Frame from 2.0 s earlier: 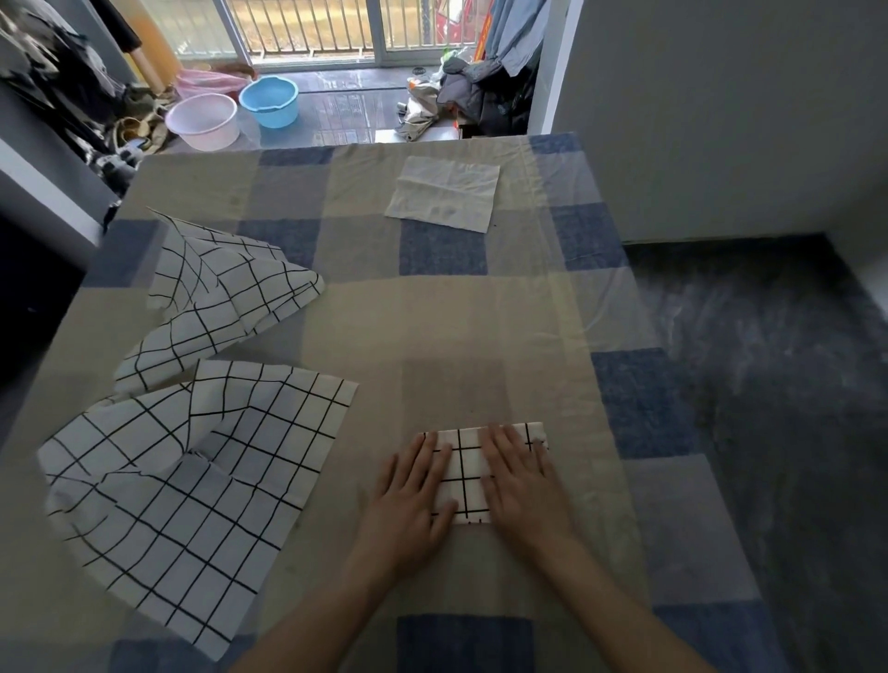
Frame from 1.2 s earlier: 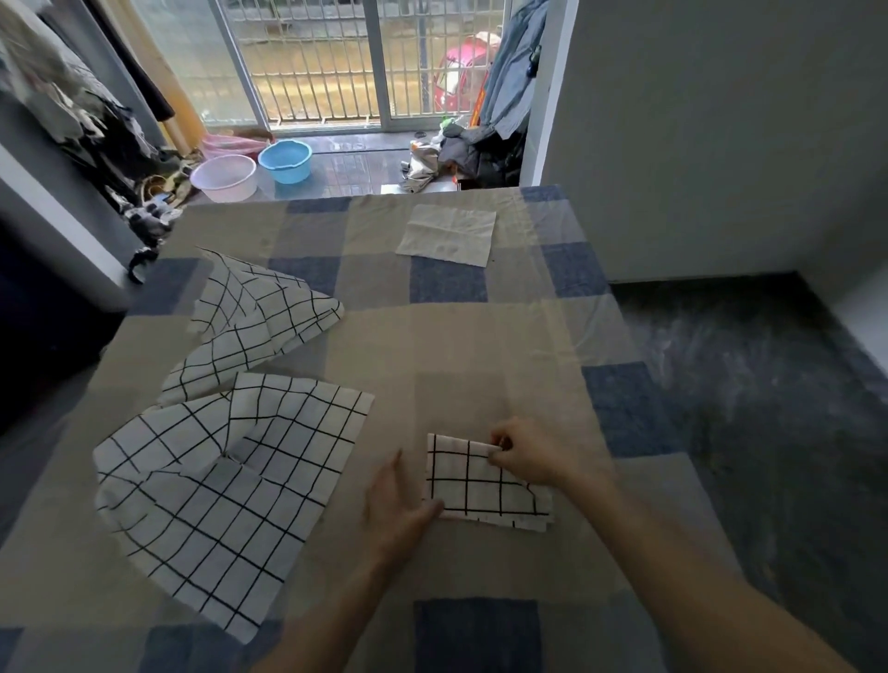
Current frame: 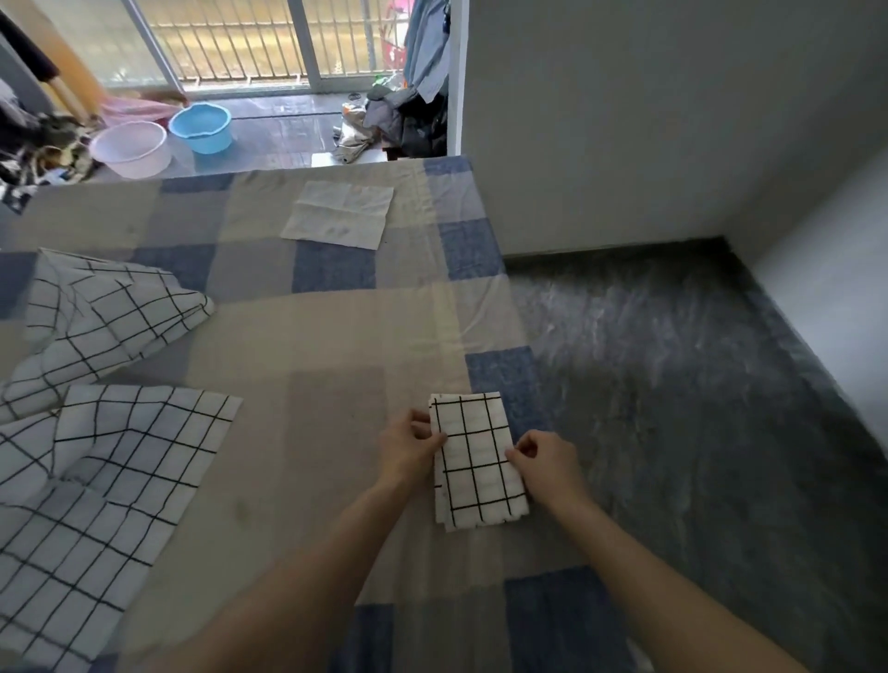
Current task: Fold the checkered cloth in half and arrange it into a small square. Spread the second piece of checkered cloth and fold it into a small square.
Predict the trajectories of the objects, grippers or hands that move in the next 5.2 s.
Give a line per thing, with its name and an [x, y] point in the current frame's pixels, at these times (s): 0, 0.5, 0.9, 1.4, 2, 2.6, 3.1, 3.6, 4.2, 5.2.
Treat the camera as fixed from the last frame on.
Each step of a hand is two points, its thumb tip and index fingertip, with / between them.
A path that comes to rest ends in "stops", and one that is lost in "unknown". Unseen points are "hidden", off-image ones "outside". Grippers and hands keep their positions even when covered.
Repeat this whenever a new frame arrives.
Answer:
small folded checkered cloth: [477, 459] [477, 460] [472, 460] [494, 448] stops
white checkered cloth: [90, 500] [90, 500] [90, 500] [90, 500] [89, 511] [109, 555] [173, 551] [258, 521] [277, 510] [191, 379]
left hand: [443, 440]/[434, 427] [464, 476]/[466, 441] [451, 502]/[453, 452] [149, 524]/[170, 495] [18, 650]/[25, 586] [109, 659]/[110, 657] outside/[16, 554] [48, 533]/[44, 521] [129, 479]/[116, 446] outside
right hand: [507, 447]/[513, 457] [492, 458]/[490, 438] [479, 469]/[473, 442] [289, 502]/[282, 475] [113, 581]/[108, 545] [158, 530]/[204, 480] [251, 489]/[274, 465] [364, 455]/[374, 449] [331, 413]/[364, 384] [255, 325]/[311, 322]

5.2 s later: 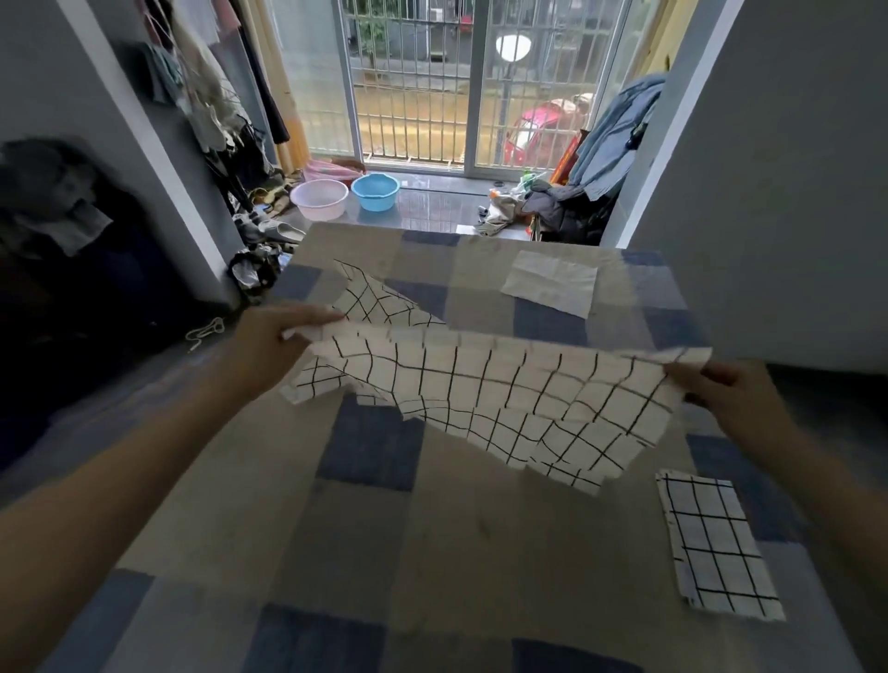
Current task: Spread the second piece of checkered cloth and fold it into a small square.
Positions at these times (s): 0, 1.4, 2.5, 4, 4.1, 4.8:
white checkered cloth: [506, 395] [459, 558] [443, 542] [457, 506] [459, 508] [465, 513]
left hand: [305, 336]/[336, 313] [426, 530]/[432, 482] [422, 519]/[418, 469] [342, 488]/[329, 452] [380, 507]/[371, 464] [324, 548]/[328, 520]
right hand: [674, 365]/[664, 372] [558, 490]/[571, 493] [534, 461]/[524, 446] [577, 515]/[592, 499] [547, 522]/[555, 492] [592, 560]/[602, 535]

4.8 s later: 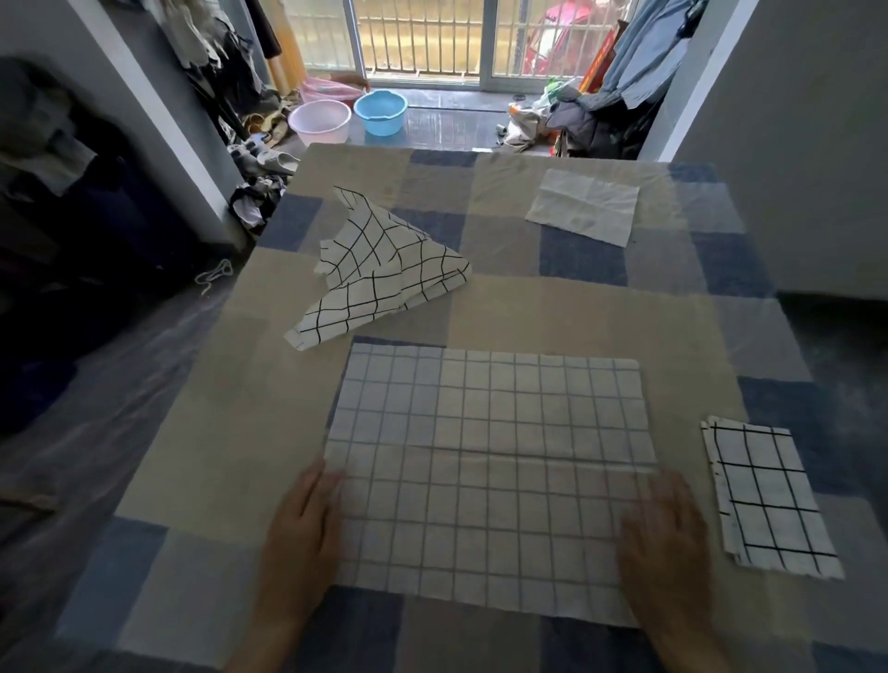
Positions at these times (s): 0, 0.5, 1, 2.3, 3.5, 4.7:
left hand: [336, 504]/[340, 474] [457, 420]/[458, 386] [468, 397]/[471, 363] [334, 446]/[327, 442] [329, 430]/[345, 423] [348, 411]/[353, 406]
right hand: [629, 516]/[639, 488] [508, 423]/[517, 390] [516, 399]/[521, 364] [637, 476]/[663, 459] [651, 471]/[650, 470] [647, 442]/[637, 427]

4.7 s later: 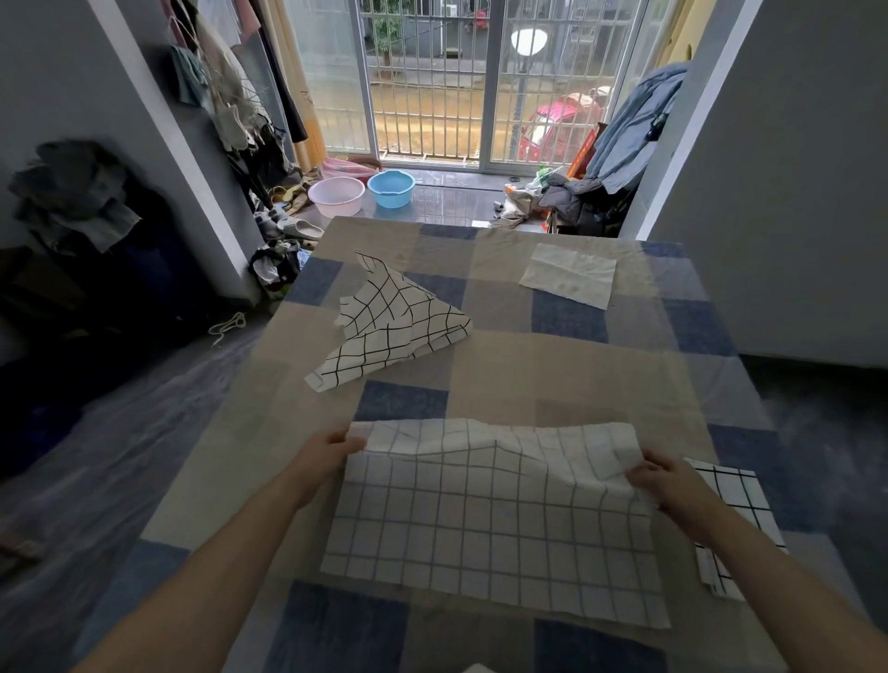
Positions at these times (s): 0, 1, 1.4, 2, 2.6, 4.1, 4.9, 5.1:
white checkered cloth: [494, 506] [490, 514] [493, 513] [493, 518] [503, 507] [493, 512] [495, 526] [494, 528]
left hand: [363, 443]/[367, 439] [341, 474]/[338, 476] [355, 478]/[340, 499] [362, 495]/[354, 508] [360, 450]/[363, 468] [359, 490]/[359, 486] [355, 528]/[340, 500] [355, 534]/[342, 498]
right hand: [626, 476]/[617, 464] [588, 455]/[610, 436] [561, 438]/[558, 400] [534, 463]/[525, 457] [633, 431]/[633, 424] [645, 575]/[637, 560] [663, 629]/[658, 600] [656, 605]/[656, 604]

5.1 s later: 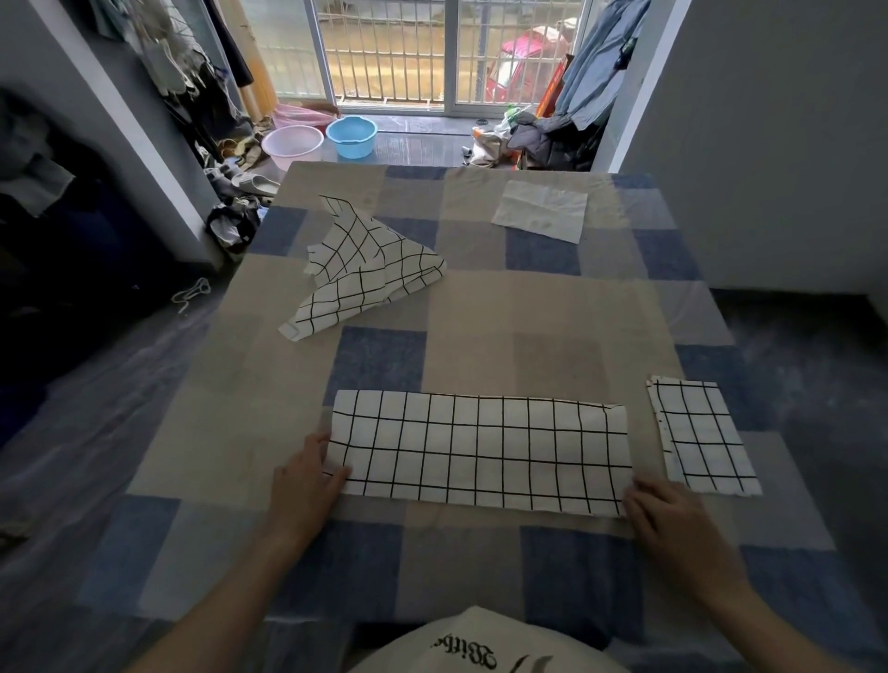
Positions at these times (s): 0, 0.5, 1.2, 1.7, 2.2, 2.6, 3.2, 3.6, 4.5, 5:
white checkered cloth: [479, 451] [483, 451] [485, 453] [482, 450] [480, 449] [482, 450] [495, 450] [499, 445] [541, 330] [473, 395]
left hand: [345, 469]/[329, 438] [349, 473]/[326, 438] [440, 429]/[444, 397] [441, 439]/[437, 393] [440, 444]/[436, 393] [409, 454]/[385, 391] [443, 427]/[433, 380] [470, 407]/[478, 363] [494, 295]/[510, 278] [396, 430]/[411, 414]
right hand: [628, 502]/[628, 503] [454, 433]/[460, 397] [450, 443]/[459, 402] [576, 428]/[599, 397] [434, 433]/[443, 397] [547, 434]/[563, 402] [560, 428]/[587, 398] [564, 400]/[566, 392] [594, 301]/[592, 283] [511, 462]/[504, 452]

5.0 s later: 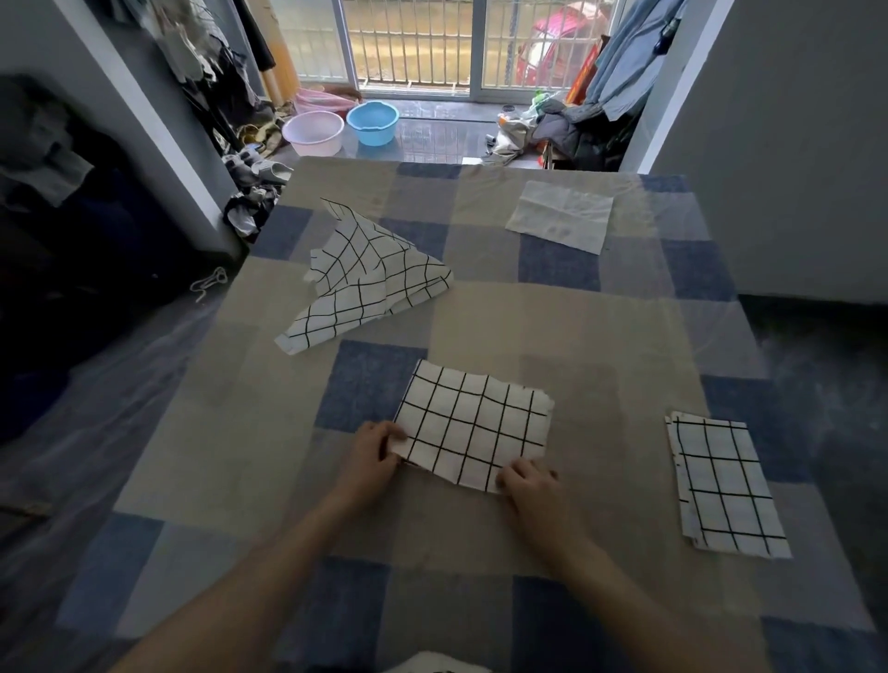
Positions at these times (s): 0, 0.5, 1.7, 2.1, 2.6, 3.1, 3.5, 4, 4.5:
left hand: [388, 460]/[404, 444] [399, 482]/[426, 454] [468, 446]/[491, 415] [475, 451]/[489, 415] [431, 422]/[433, 390] [448, 406]/[448, 371] [458, 439]/[446, 376] [442, 420]/[443, 371] [450, 422]/[449, 376]
right hand: [509, 502]/[501, 492] [525, 509]/[525, 501] [518, 512]/[515, 495] [479, 415]/[479, 393] [469, 430]/[482, 392] [479, 437]/[493, 394] [505, 444]/[532, 409] [429, 414]/[449, 380] [493, 443]/[518, 411]

